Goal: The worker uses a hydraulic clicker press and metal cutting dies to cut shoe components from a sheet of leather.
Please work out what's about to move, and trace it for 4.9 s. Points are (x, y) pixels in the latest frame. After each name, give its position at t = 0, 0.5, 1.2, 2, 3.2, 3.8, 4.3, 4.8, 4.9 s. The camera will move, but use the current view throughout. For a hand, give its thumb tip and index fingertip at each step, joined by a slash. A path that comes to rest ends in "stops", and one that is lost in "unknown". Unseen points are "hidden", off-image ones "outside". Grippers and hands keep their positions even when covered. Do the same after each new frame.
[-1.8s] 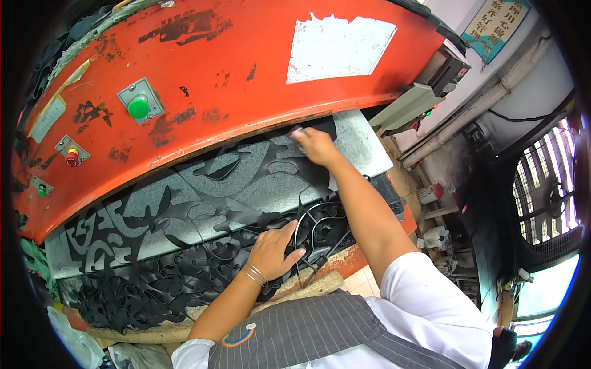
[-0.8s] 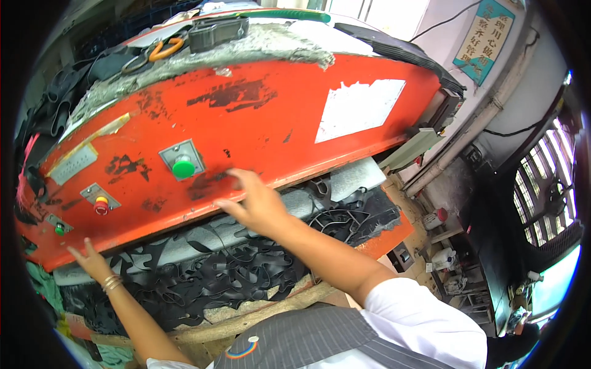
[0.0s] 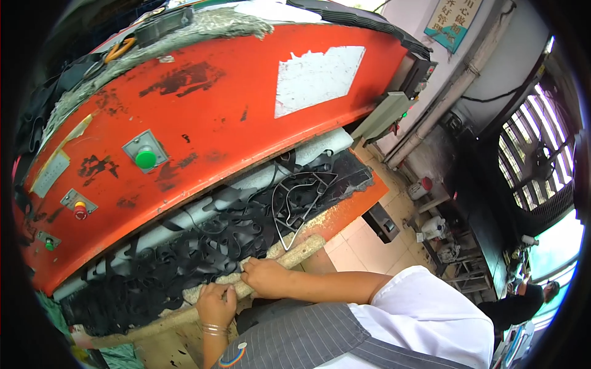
small metal cutting die: (286, 161) (277, 155) (308, 136) (280, 151) (273, 153) (273, 153) (285, 142) (278, 175) (264, 182)
black leather sheet with cutouts: (189, 217) (189, 217) (189, 217) (189, 217) (189, 217) (189, 217) (201, 197) (190, 204) (190, 204)
left hand: (231, 290)/(229, 289) (230, 289)/(225, 296) (230, 291)/(226, 299) (231, 291)/(225, 301) (175, 289)/(175, 289) (236, 285)/(230, 288) (279, 188)/(272, 184) (266, 210)/(255, 187) (264, 212)/(252, 191)
right hand: (254, 294)/(249, 276) (274, 162)/(287, 155) (304, 141)/(308, 137) (281, 173)/(281, 150) (223, 272)/(228, 254) (260, 270)/(261, 256) (284, 155)/(286, 151) (284, 200)/(281, 186) (271, 210)/(267, 198)

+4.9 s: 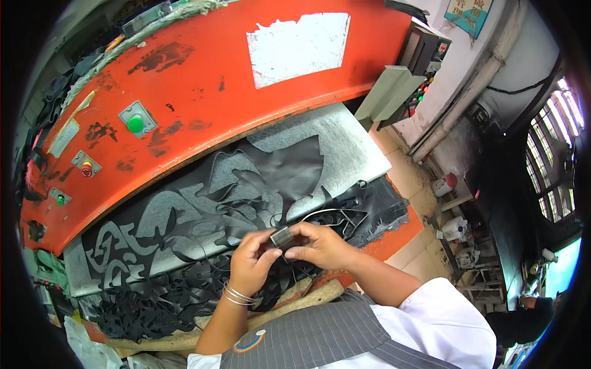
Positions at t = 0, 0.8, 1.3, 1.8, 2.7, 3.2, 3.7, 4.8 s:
small metal cutting die: (282, 237) (271, 176) (259, 224) (249, 269) stops
large metal cutting die with crossbars: (145, 18) (145, 18) (145, 18) hidden hidden (264, 276) (289, 162) (290, 183)
small cut black leather piece: hidden (220, 298) (232, 304) (226, 297) (202, 306) (206, 306) (238, 237) (273, 196)
left hand: (282, 256)/(270, 230) (228, 297)/(224, 292) (240, 300)/(232, 292) (234, 293)/(232, 286) (204, 299)/(203, 293) (207, 297)/(207, 292) (246, 233)/(245, 231) (277, 201)/(273, 193)
right hand: (290, 255)/(286, 239) (271, 192)/(276, 181) (200, 241)/(182, 212) (126, 44)/(172, 4) (262, 241)/(261, 223) (271, 286)/(264, 258) (297, 162)/(314, 150) (305, 215)/(303, 183)

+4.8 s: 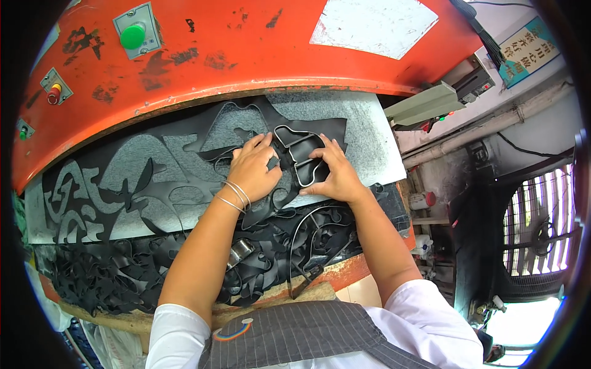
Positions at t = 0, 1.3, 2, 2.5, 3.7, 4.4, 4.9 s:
large metal cutting die with crossbars: (301, 155) hidden (308, 154) (319, 140) (317, 117) stops
small cut black leather piece: (272, 163) hidden (194, 314) (226, 262) hidden hidden hidden
left hand: (276, 171)/(273, 160) (42, 248)/(46, 241) (202, 309)/(194, 309) (249, 258)/(240, 259) (278, 148)/(272, 134) stops
right hand: (305, 195)/(312, 157) (159, 267)/(176, 239) (251, 301)/(253, 277) (315, 143)/(323, 132) (325, 159)/(346, 127) (328, 156)/(342, 132) (329, 154)/(343, 131)

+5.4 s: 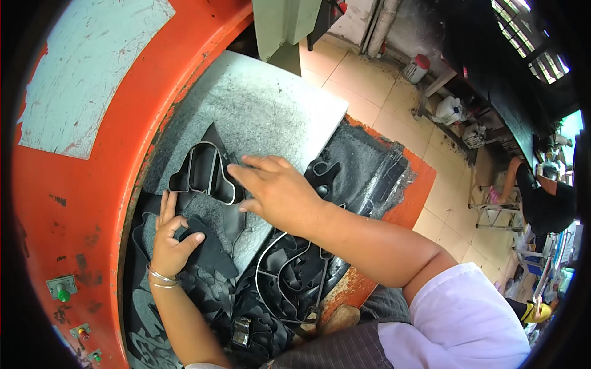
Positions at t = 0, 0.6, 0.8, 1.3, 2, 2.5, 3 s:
large metal cutting die with crossbars: (207, 174) (222, 172) (243, 176) (243, 176) (243, 176) (243, 176) (228, 170)
large cut black leather piece: (209, 247) (223, 249) (213, 254) (161, 360) outside (286, 367) (281, 368)
left hand: (203, 237)/(184, 233) (217, 238)/(200, 233) (203, 252)/(192, 245) (149, 357)/(151, 352) outside (286, 363)/(269, 347) outside/(274, 351)
right hand: (245, 209)/(235, 168) (265, 210)/(251, 163) (270, 211)/(257, 162) (260, 263)/(245, 217) (217, 365)/(210, 353) (316, 344)/(309, 341) (236, 226)/(230, 183)

